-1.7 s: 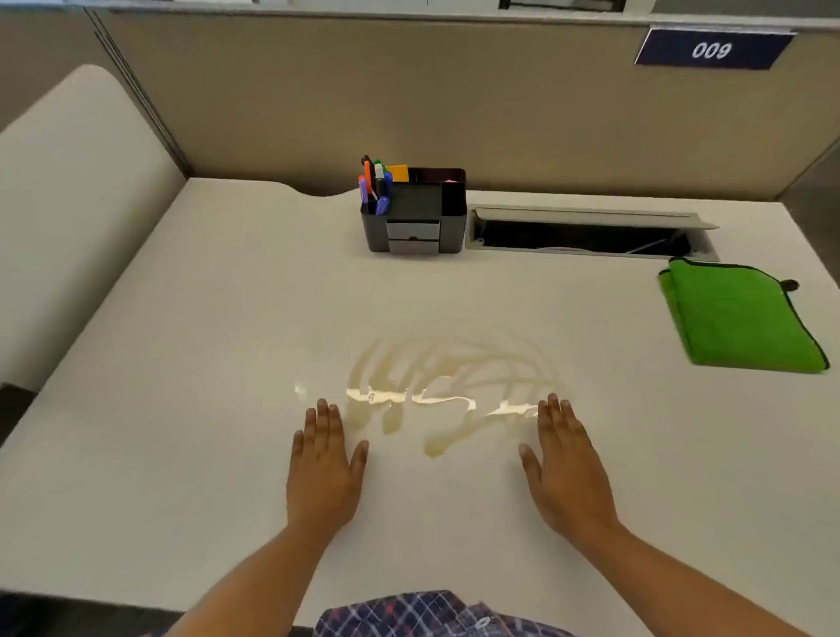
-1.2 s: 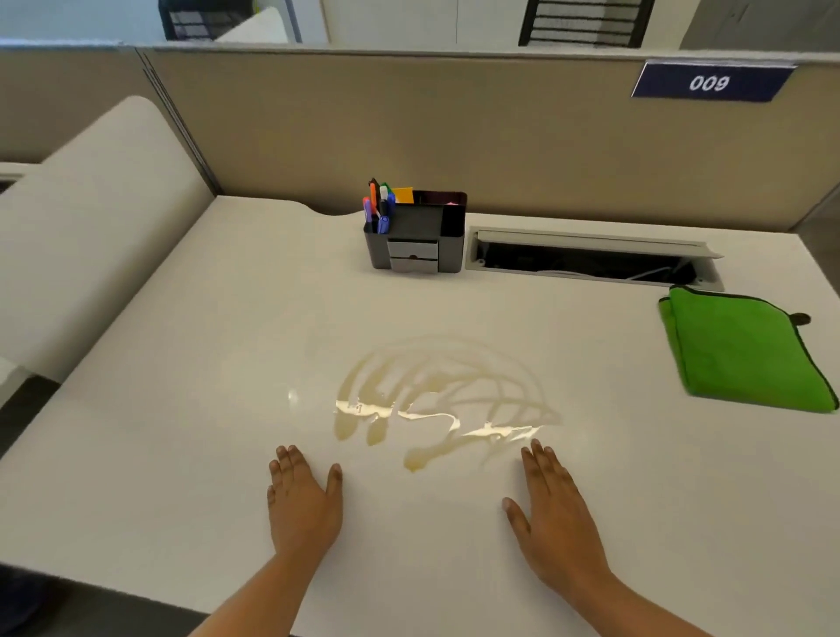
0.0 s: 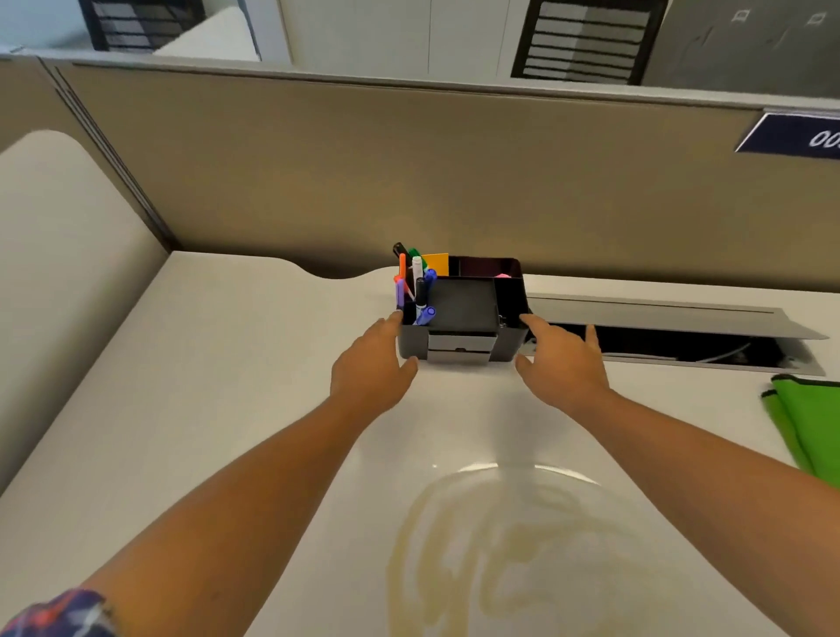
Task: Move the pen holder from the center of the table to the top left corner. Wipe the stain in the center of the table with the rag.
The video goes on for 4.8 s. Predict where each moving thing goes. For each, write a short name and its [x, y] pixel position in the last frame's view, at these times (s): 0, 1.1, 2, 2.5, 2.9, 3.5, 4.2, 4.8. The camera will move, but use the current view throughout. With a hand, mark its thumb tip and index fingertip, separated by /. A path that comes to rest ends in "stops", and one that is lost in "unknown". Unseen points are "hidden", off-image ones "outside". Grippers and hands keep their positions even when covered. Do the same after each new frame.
black pen holder with pens: [461, 311] [263, 321] [251, 340] stops
green rag with black trim: [814, 427] [814, 427] [814, 427] [814, 427] [814, 427] [826, 447] [766, 541] outside
left hand: [416, 354]/[396, 309] [220, 377]/[205, 377] [222, 401]/[206, 399] [268, 545]/[210, 492] [450, 602]/[415, 521] outside/[722, 581] [722, 578]/outside outside
right hand: [517, 354]/[525, 315] [339, 315]/[345, 320] [318, 328]/[326, 321] [410, 473]/[406, 449] [649, 605]/[652, 578] outside outside outside

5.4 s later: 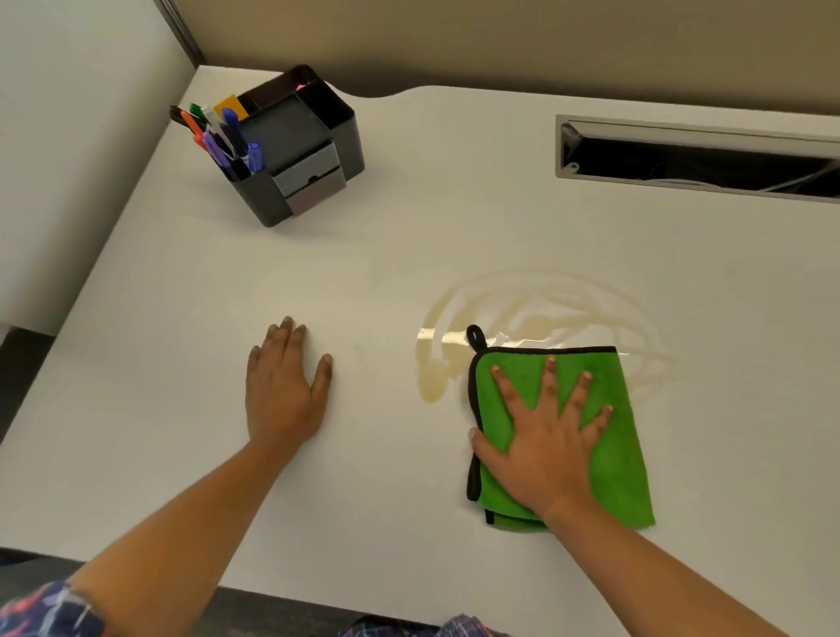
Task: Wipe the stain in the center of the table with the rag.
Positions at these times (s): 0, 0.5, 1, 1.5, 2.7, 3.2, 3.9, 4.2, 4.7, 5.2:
green rag with black trim: [559, 436] [536, 315] [456, 378] [454, 336] [447, 320] [396, 414] [481, 336] [589, 442] [673, 452] [639, 332]
left hand: [324, 357]/[298, 331] [325, 358]/[297, 331] [325, 356]/[298, 329] [324, 355]/[301, 325] [303, 353]/[298, 321] [300, 352]/[299, 323] [311, 355]/[302, 325] [336, 369]/[324, 336] stops
right hand: [470, 429]/[499, 369] [487, 290]/[502, 271] [429, 456]/[398, 403] [431, 385]/[427, 326] [431, 347]/[433, 294] [402, 485]/[365, 433] [437, 371]/[427, 322] [531, 483]/[519, 416] [591, 481]/[603, 413] [562, 347]/[573, 300]

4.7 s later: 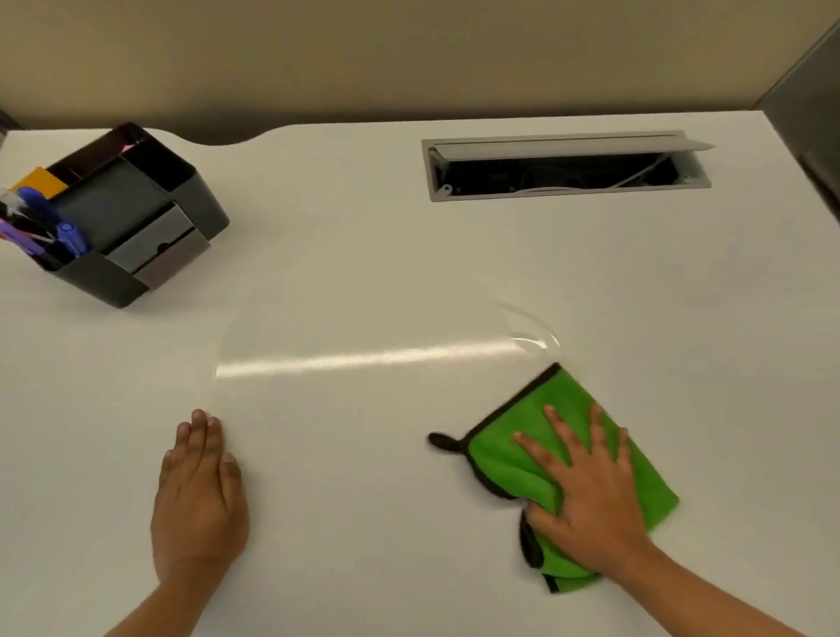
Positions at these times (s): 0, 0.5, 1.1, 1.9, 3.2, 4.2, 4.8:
green rag with black trim: [570, 474] [516, 356] [603, 335] [595, 486] [597, 474] [288, 358] [352, 465]
left hand: [225, 458]/[212, 422] [224, 457]/[210, 423] [222, 455]/[208, 420] [220, 458]/[208, 421] [219, 457]/[208, 420] [191, 419]/[170, 393] [189, 421]/[168, 391]
right hand: [518, 504]/[516, 431] [465, 374]/[468, 322] [547, 332]/[569, 288] [544, 531]/[546, 441] [564, 520]/[538, 456] [245, 408]/[224, 375] [298, 520]/[281, 461]

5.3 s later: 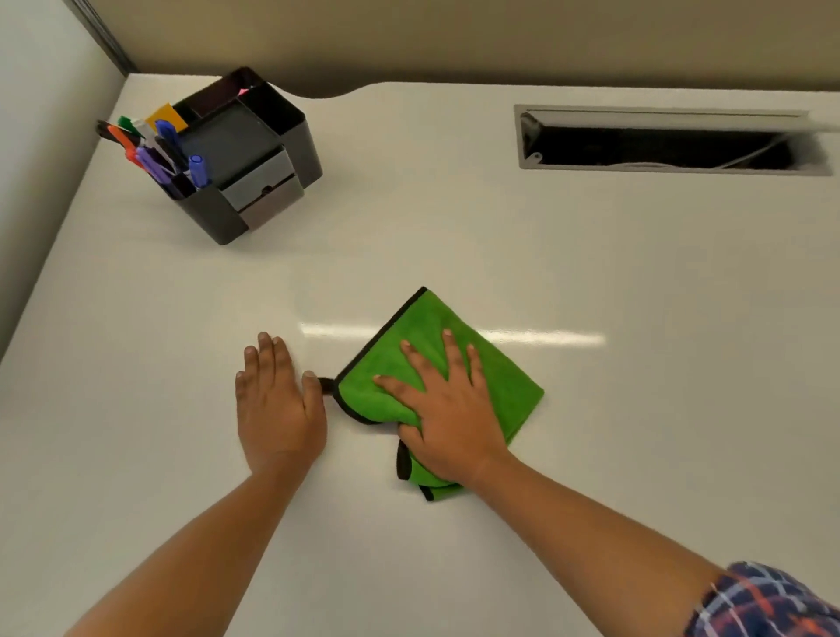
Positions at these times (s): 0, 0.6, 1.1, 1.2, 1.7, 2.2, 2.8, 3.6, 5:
green rag with black trim: [438, 390] [681, 322] [584, 465] [652, 483] [651, 284] [547, 386] [544, 496] [431, 254] [651, 277]
left hand: [302, 374]/[274, 342] [314, 407]/[292, 368] [313, 411]/[293, 369] [314, 409]/[294, 367] [317, 404]/[293, 367] [316, 407]/[295, 368] [321, 405]/[293, 368] [323, 406]/[295, 364] [300, 400]/[274, 366]
right hand: [398, 424]/[381, 376] [629, 300]/[643, 277] [553, 507]/[537, 437] [609, 524]/[610, 431] [591, 266]/[605, 244] [519, 414]/[501, 365] [487, 536]/[484, 464] [362, 279]/[361, 244] [585, 254]/[608, 242]

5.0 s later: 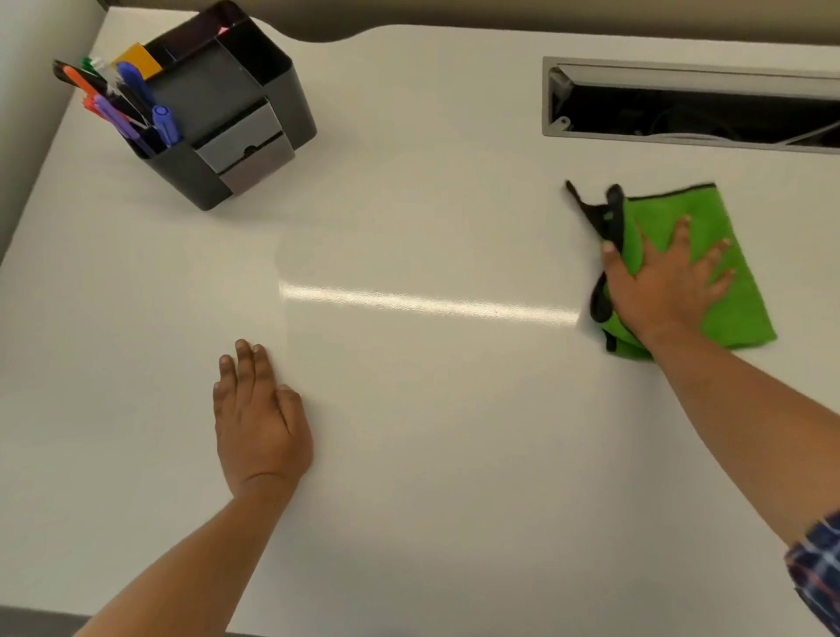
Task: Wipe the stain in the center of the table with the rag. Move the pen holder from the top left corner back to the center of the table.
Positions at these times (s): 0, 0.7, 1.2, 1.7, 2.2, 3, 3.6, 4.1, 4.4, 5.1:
black pen holder with pens: [219, 108] [219, 108] [219, 108] [219, 108] [219, 108] [224, 107] [374, 17] [475, 49] [475, 60] [474, 64]
green rag with black trim: [682, 271] [532, 396] [498, 407] [499, 406] [504, 395] stops
left hand: [277, 388]/[254, 348] [278, 388]/[253, 350] [280, 388]/[252, 351] [282, 389]/[253, 351] [272, 266]/[213, 220] [175, 168]/[158, 154] [302, 66]/[296, 50] [404, 79]/[399, 64] [406, 86]/[401, 70] [450, 385]/[431, 337]
right hand: [608, 242]/[636, 228] [450, 421]/[450, 372] [441, 480]/[425, 428] [432, 418]/[478, 348] [407, 258]/[406, 238] [293, 102]/[296, 96] [445, 41]/[458, 39] [535, 80]/[550, 81] [537, 84]/[550, 84] [581, 411]/[609, 404]

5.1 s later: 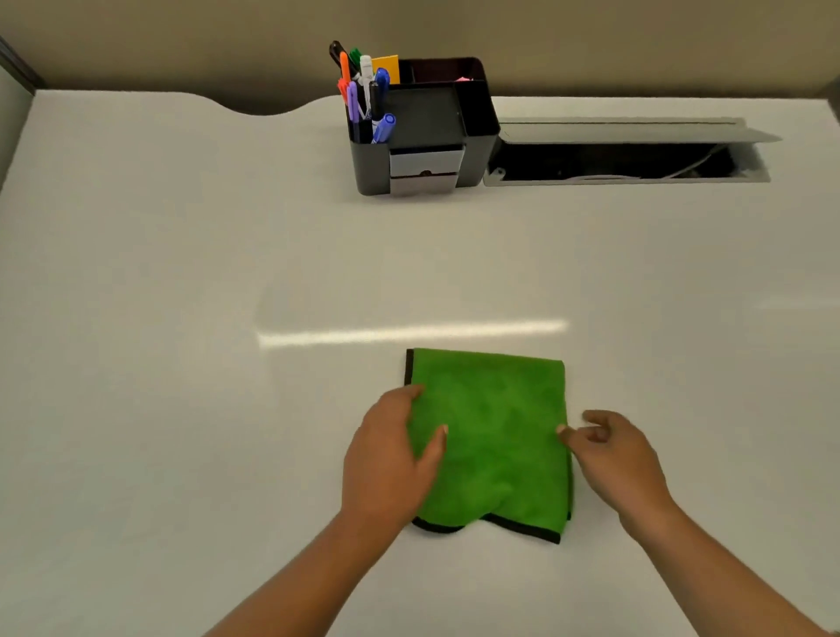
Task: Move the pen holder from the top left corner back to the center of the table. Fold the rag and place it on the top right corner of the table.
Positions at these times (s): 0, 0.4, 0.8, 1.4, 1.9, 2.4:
green rag with black trim: [488, 441] [482, 437] [546, 441] [820, 335] [796, 258] [784, 262]
left hand: [446, 427]/[421, 384] [469, 491]/[442, 424] [485, 421]/[482, 437] [792, 318]/[780, 296] [783, 241]/[755, 210] [771, 255]/[743, 212]
right hand: [558, 427]/[579, 415] [527, 451]/[538, 462] [626, 428]/[610, 397] outside outside [779, 252]/[791, 226]

